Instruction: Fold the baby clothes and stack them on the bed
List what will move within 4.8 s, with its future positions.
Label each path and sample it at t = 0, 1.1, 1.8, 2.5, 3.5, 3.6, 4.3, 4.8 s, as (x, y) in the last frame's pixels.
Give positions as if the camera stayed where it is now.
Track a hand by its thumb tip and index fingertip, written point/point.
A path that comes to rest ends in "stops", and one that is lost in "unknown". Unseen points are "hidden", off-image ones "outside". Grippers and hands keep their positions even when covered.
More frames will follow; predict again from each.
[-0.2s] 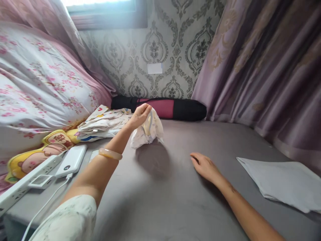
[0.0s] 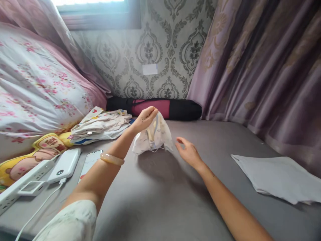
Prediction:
white baby shirt with blue trim: (154, 135) (177, 153) (174, 151) (181, 147) (185, 142) (183, 142) (177, 152) (180, 152)
left hand: (160, 111)/(156, 117) (177, 139)/(176, 141) (173, 136)/(171, 139) (166, 151)/(171, 145) (166, 144)/(166, 145) (164, 138)/(163, 139) (153, 146)/(155, 146) (168, 147)/(168, 145)
right hand: (176, 143)/(174, 139) (188, 146)/(193, 151) (181, 137)/(181, 140) (192, 132)/(193, 135) (196, 126)/(195, 129) (196, 126)/(196, 129) (191, 138)/(191, 143) (191, 138)/(192, 142)

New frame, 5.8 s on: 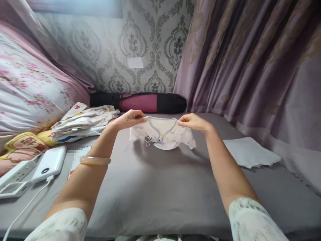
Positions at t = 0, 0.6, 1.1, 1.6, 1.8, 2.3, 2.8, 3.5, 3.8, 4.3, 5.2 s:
white baby shirt with blue trim: (161, 135) (159, 129) (160, 119) (159, 120) (159, 119) (163, 119) (161, 127) (161, 163) (162, 159) (163, 148) (162, 143)
left hand: (148, 121)/(144, 122) (142, 98)/(140, 100) (143, 96)/(140, 97) (148, 99)/(143, 100) (149, 95)/(145, 98) (148, 96)/(147, 100) (142, 96)/(139, 100) (149, 135)/(147, 139) (152, 133)/(149, 136) (154, 126)/(151, 129) (152, 122)/(151, 124)
right hand: (177, 125)/(178, 125) (180, 103)/(182, 106) (180, 98)/(179, 100) (177, 101)/(176, 105) (179, 102)/(178, 105) (182, 101)/(181, 104) (187, 103)/(187, 106) (174, 136)/(173, 138) (174, 134)/(174, 137) (173, 127)/(174, 129) (170, 124)/(170, 125)

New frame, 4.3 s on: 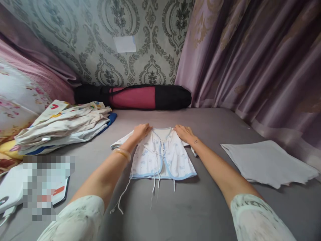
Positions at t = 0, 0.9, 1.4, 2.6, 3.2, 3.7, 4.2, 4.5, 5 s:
white baby shirt with blue trim: (162, 154) (161, 147) stops
left hand: (152, 127)/(148, 130) (150, 123)/(149, 123) (159, 127)/(157, 128) (168, 152)/(167, 146) (165, 152)/(166, 146) (126, 135)/(126, 132) (122, 139)/(122, 139) unknown
right hand: (174, 129)/(175, 130) (171, 124)/(171, 125) (190, 124)/(191, 129) (202, 139)/(201, 128) (191, 131)/(188, 125) (181, 133)/(180, 128) (180, 129)/(178, 125) (168, 130)/(166, 125) (147, 135)/(145, 131)

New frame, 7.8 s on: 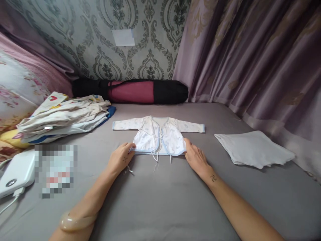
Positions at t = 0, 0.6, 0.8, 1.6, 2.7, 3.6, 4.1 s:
left hand: (132, 151)/(136, 148) (158, 147)/(158, 144) (157, 146)/(157, 144) (158, 142)/(159, 144) (155, 144)/(157, 135) (156, 143)/(158, 141) (155, 145)/(157, 142)
right hand: (189, 150)/(183, 145) (167, 141)/(166, 139) (163, 140)/(162, 138) (163, 135)/(164, 136) (180, 129)/(178, 131) (180, 135)/(181, 135) (184, 140)/(181, 136)

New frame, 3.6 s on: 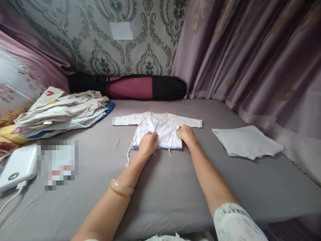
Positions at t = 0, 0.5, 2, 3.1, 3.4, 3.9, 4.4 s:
left hand: (156, 138)/(157, 136) (155, 139)/(157, 137) (157, 139)/(149, 131) (155, 140)/(148, 131) (154, 140)/(149, 133) (155, 138)/(153, 139) (154, 139)/(154, 140)
right hand: (179, 130)/(180, 130) (183, 134)/(180, 131) (160, 118)/(160, 118) (143, 119)/(145, 114) (157, 108)/(153, 108) (163, 121)/(160, 120) (162, 119)/(160, 117)

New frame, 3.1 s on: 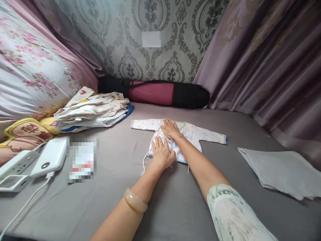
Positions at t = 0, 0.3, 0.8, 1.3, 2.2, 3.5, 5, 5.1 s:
left hand: (172, 151)/(164, 139) (171, 150)/(166, 141) (172, 149)/(169, 149) (170, 149)/(170, 150) (170, 149)/(169, 151) (147, 138)/(146, 141) (139, 128)/(139, 132) (150, 129)/(150, 131)
right hand: (161, 126)/(163, 121) (176, 117)/(172, 116) (181, 130)/(178, 128) (180, 128)/(178, 126) (177, 128)/(185, 123) (169, 144)/(173, 136) stops

